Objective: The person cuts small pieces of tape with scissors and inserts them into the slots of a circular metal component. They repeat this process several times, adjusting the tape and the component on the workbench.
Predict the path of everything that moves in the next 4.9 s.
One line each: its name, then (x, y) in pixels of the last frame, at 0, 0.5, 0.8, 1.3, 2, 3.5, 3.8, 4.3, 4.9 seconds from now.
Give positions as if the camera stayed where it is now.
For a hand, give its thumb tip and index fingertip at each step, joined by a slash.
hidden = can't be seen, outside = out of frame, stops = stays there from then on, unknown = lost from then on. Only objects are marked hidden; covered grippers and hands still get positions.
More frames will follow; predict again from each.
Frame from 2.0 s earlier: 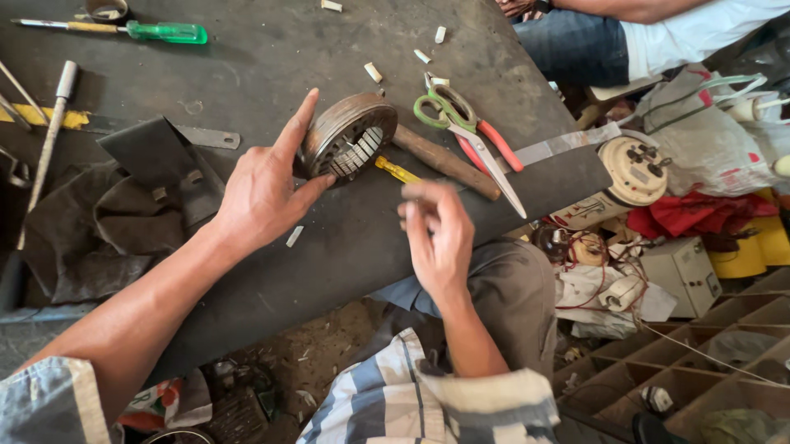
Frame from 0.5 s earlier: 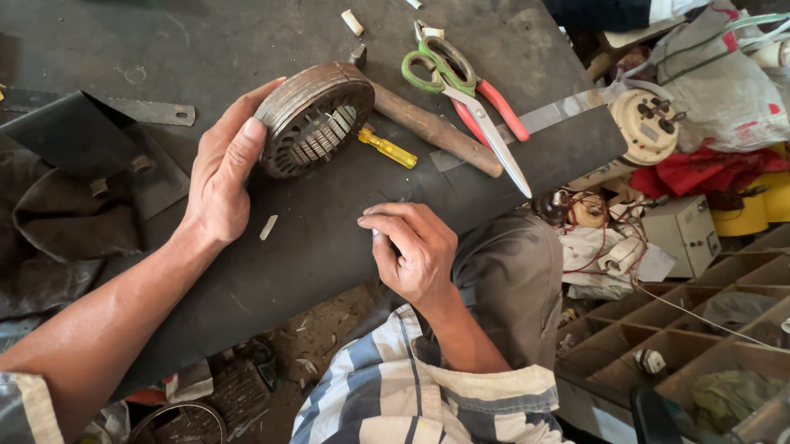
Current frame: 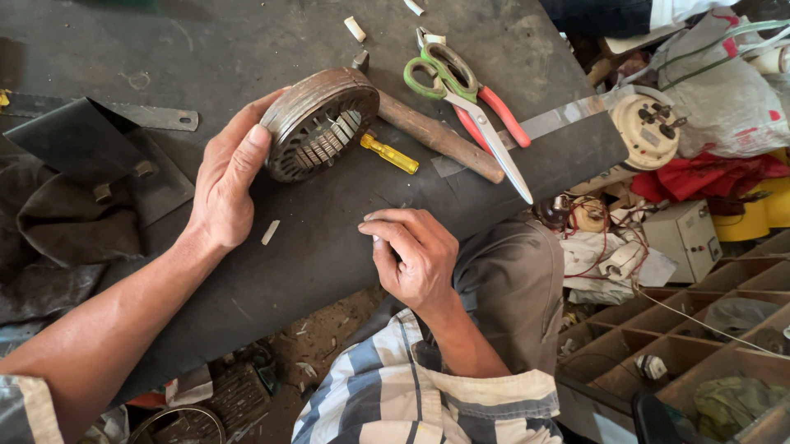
left hand: (260, 129)/(288, 93) (264, 129)/(292, 99) (270, 130)/(285, 90) (270, 132)/(277, 85) stops
right hand: (378, 231)/(367, 226) (377, 233)/(367, 227) (377, 233)/(367, 227) (346, 244)/(349, 212) (309, 267)/(320, 190) stops

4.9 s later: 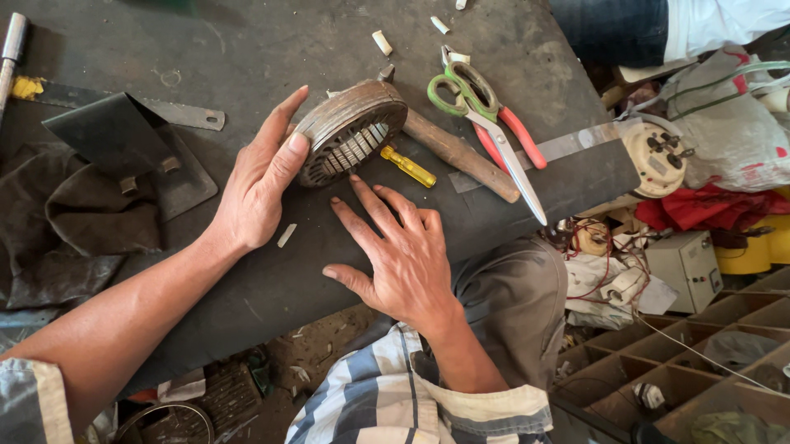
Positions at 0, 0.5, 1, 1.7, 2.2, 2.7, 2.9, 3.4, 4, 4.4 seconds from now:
left hand: (300, 138)/(300, 88) (299, 138)/(302, 89) (299, 138)/(303, 91) (300, 139)/(307, 92) (298, 140)/(303, 92) (301, 138)/(303, 89) (301, 138)/(303, 89) (303, 138)/(312, 85) (302, 138)/(323, 92) (305, 138)/(321, 91)
right hand: (319, 271)/(337, 198) (319, 272)/(337, 199) (320, 272)/(338, 197) (340, 261)/(337, 199) (364, 217)/(350, 188) (369, 223)/(350, 197) (374, 225)/(353, 205) stops

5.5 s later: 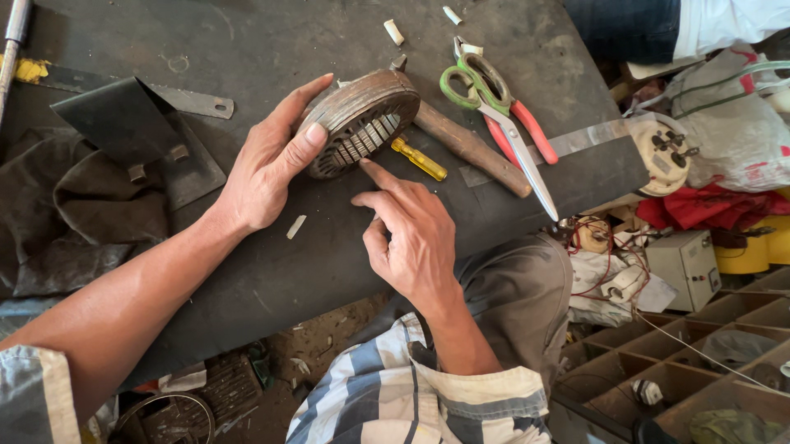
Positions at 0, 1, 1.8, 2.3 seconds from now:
left hand: (322, 131)/(327, 78) (325, 142)/(317, 66) (324, 149)/(317, 72) (300, 129)/(308, 72)
right hand: (382, 220)/(363, 199) (390, 225)/(370, 217) (562, 186)/(562, 167) (543, 192)/(554, 167)

